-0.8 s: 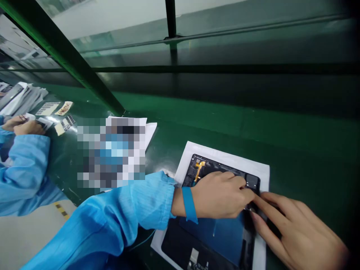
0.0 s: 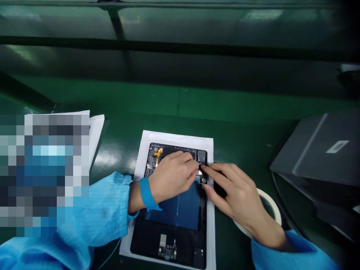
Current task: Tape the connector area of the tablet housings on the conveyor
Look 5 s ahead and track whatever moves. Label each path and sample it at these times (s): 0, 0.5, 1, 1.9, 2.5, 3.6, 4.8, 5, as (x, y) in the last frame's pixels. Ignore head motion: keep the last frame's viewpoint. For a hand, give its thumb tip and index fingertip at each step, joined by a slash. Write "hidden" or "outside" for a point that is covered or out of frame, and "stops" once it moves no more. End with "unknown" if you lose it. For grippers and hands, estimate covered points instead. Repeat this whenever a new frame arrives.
left hand: (198, 169)/(195, 173) (197, 169)/(194, 173) (197, 171)/(195, 172) (197, 168)/(193, 171) (196, 168)/(193, 171) (196, 167)/(193, 169) (164, 175)/(159, 169) (157, 171)/(157, 156)
right hand: (206, 184)/(202, 171) (206, 182)/(202, 171) (205, 184)/(202, 172) (207, 167)/(207, 163) (205, 167)/(204, 163) (279, 244)/(290, 225) outside unknown

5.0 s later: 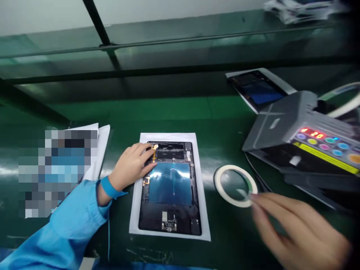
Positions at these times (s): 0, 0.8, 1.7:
small piece of white tape: (304, 192) (155, 148) (155, 149)

